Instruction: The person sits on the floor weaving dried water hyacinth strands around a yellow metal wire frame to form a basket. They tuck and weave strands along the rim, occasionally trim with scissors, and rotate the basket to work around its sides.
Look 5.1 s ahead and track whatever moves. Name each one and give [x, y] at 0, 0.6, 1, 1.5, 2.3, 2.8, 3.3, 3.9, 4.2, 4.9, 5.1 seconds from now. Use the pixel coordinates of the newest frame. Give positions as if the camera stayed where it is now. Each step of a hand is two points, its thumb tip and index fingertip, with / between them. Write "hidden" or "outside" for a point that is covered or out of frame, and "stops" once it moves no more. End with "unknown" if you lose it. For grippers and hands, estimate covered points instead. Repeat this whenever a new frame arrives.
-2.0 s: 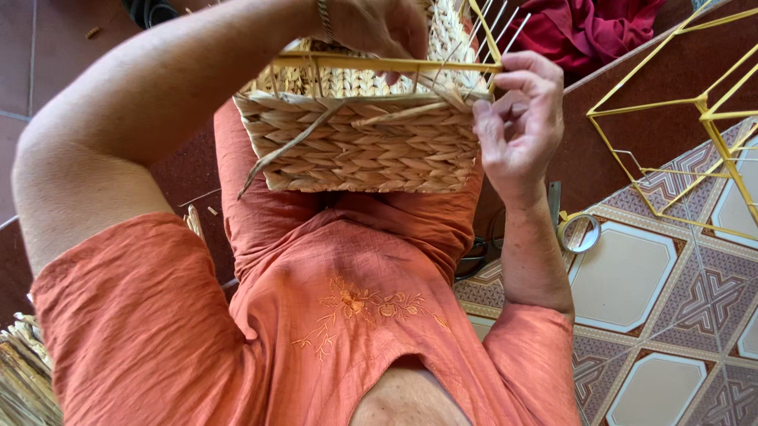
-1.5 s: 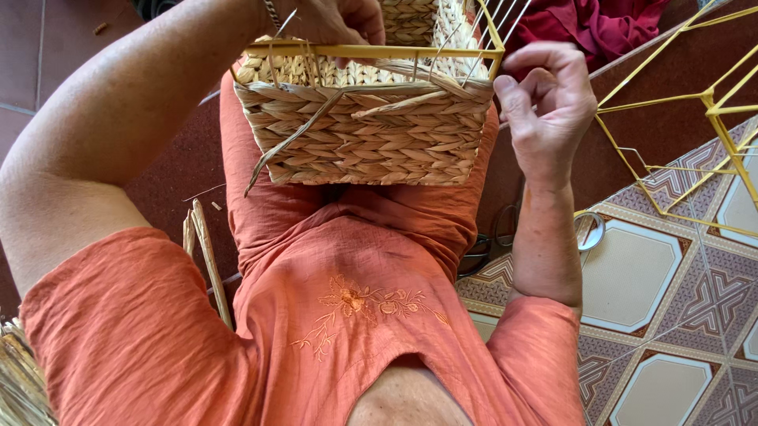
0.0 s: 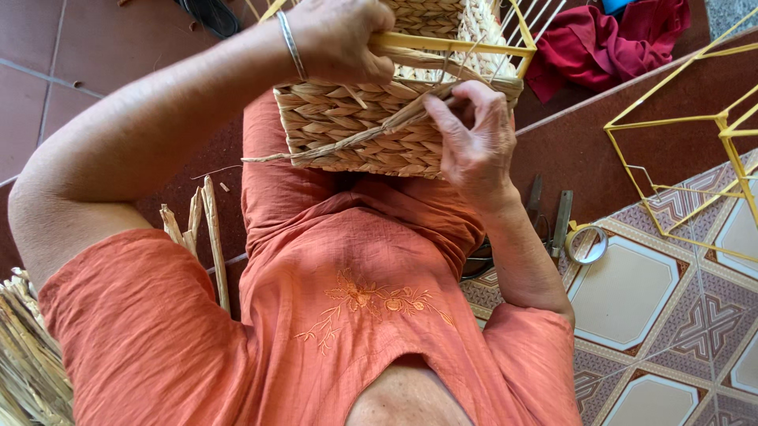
left hand: [378, 61]/[371, 52] [407, 80]/[423, 49] [401, 88]/[401, 61] [390, 151]/[391, 137] [427, 107]/[431, 81] [442, 97]/[439, 78] [437, 91]/[431, 83] [438, 85]/[441, 81] [433, 97]/[438, 83] [436, 74]/[435, 67] [432, 73]/[437, 62]
right hand: [442, 113]/[427, 95] [447, 114]/[429, 88] [446, 112]/[427, 86] [443, 120]/[437, 98] [476, 102]/[477, 97] [490, 102]/[487, 101] [483, 100]/[478, 98] [504, 94]/[495, 86] [484, 95]/[474, 80] [451, 109]/[453, 93] [465, 91]/[467, 79]

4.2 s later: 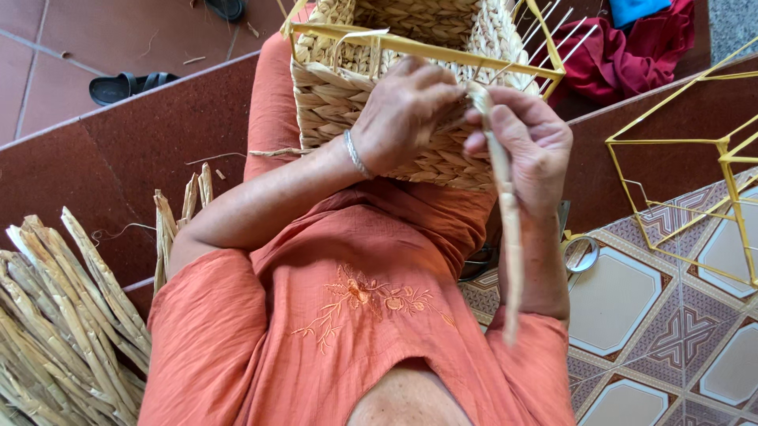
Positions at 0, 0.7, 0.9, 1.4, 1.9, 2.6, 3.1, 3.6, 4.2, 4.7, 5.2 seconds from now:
left hand: [449, 106]/[455, 92] [453, 82]/[452, 75] [450, 81]/[455, 70] [424, 105]/[461, 72] [448, 141]/[471, 82] [429, 88]/[432, 77] [426, 73]/[414, 75] [455, 46]/[450, 42] [473, 88]/[512, 48] [491, 85]/[504, 44] [503, 85]/[526, 18]
right hand: [501, 108]/[492, 93] [467, 120]/[471, 104] [482, 103]/[486, 92] [478, 122]/[493, 120] [524, 125]/[528, 131] [531, 112]/[537, 120] [528, 115]/[534, 121] [523, 118]/[530, 126] [516, 122]/[527, 130] [509, 102]/[510, 87] [505, 101]/[512, 94]

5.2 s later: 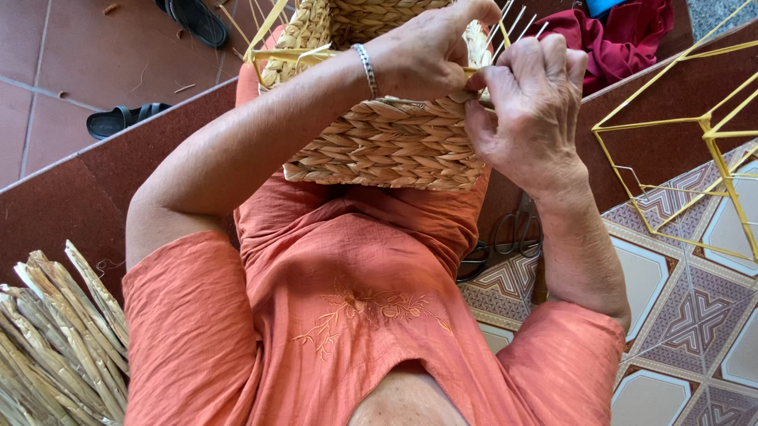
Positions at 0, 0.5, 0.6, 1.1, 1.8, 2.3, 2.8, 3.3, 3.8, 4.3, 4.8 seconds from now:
left hand: [479, 81]/[493, 14] [412, 95]/[422, 72] [415, 107]/[426, 79] [451, 97]/[455, 93] [453, 82]/[455, 93] [449, 84]/[447, 95] [451, 89]/[455, 93] [433, 90]/[434, 75] [438, 157]/[461, 117] [418, 99]/[423, 88] [445, 80]/[446, 82]
right hand: [480, 96]/[486, 89] [477, 87]/[474, 98] [475, 97]/[469, 100] [485, 116]/[498, 109] [556, 154]/[576, 163] [461, 110]/[479, 105] [459, 105]/[476, 103] [465, 106]/[475, 106] [483, 88]/[483, 83] [473, 100]/[482, 102] [488, 108]/[497, 102]

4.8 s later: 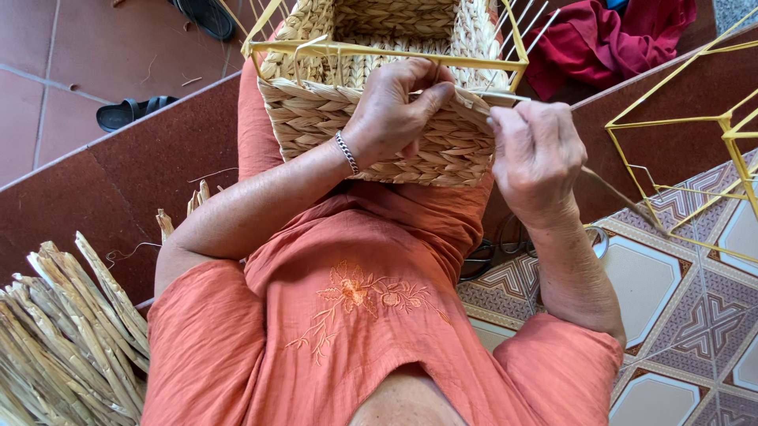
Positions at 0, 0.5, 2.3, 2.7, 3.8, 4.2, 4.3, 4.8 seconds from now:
woven basket on yellow wire frame: [383, 90] [383, 77] [424, 85] [429, 49] [387, 88] [381, 91] [383, 88] [383, 85]
long dried water hyacinth strand: hidden hidden hidden hidden [461, 191] [588, 122] [627, 100] [589, 144]
left hand: [450, 89]/[451, 90] [452, 74]/[454, 76] [171, 110]/[168, 84] [174, 211]/[164, 215] [441, 140]/[458, 120] [447, 119]/[465, 98] [446, 120]/[460, 102] [433, 130]/[440, 113]
right hand: [493, 117]/[502, 112] [503, 71]/[525, 84] [544, 68]/[562, 79] [558, 39]/[559, 38] [617, 152]/[601, 135] [716, 148]/[730, 155] [637, 125]/[653, 131] [463, 90]/[485, 93]

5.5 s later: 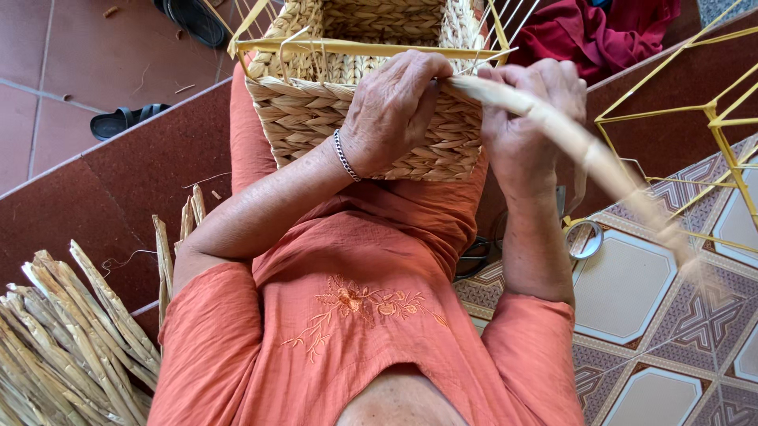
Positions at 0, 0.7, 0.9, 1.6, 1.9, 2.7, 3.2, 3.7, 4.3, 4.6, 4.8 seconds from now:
woven basket on yellow wire frame: [367, 85] [370, 83] [370, 83] [368, 86] [365, 85] [353, 95] [360, 91] stops
long dried water hyacinth strand: [580, 144] [629, 97] [595, 100] [576, 113] [562, 101] [532, 95] [532, 99] [548, 110] [540, 157] [541, 154] [535, 164]
left hand: [435, 83]/[444, 68] [441, 77]/[446, 64] [449, 85]/[462, 68] [455, 99]/[461, 84] [441, 98]/[441, 89] [442, 69]/[443, 61] [445, 59]/[441, 70] [442, 68]/[468, 62] [434, 44]/[452, 31] [437, 90]/[472, 60] [445, 76]/[464, 59]
right hand: [484, 71]/[498, 77] [464, 97]/[467, 85] [465, 103]/[465, 87] [490, 94]/[512, 74] [485, 87]/[516, 96] [470, 151]/[485, 118] [556, 167]/[565, 152] [482, 112]/[490, 113] [460, 105]/[461, 88] [464, 102]/[458, 86] [464, 102]/[454, 96]

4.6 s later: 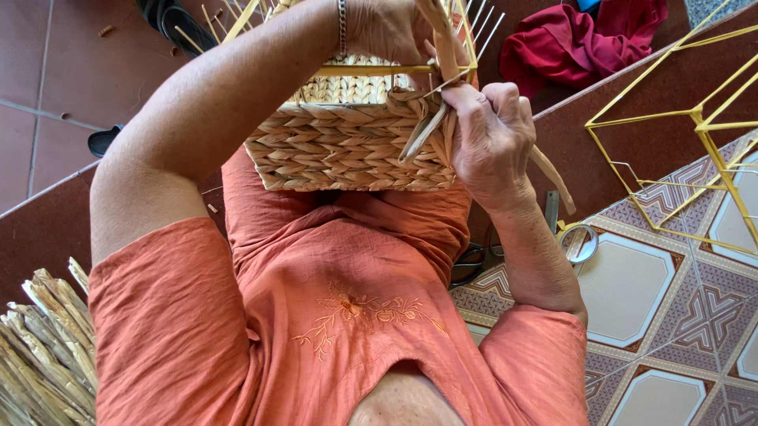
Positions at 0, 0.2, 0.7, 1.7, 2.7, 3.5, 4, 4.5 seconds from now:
left hand: [430, 96]/[463, 66] [438, 83]/[456, 65] [433, 57]/[437, 62] [441, 38]/[446, 30] [439, 57]/[437, 60] [451, 54]/[433, 64] [451, 67]/[438, 66] [455, 54]/[440, 61]
right hand: [457, 108]/[450, 93] [457, 107]/[447, 102] [427, 127]/[437, 113] [445, 110]/[457, 110] [450, 107]/[462, 110] [501, 111]/[490, 98] [449, 114]/[477, 85] [448, 109]/[465, 103]

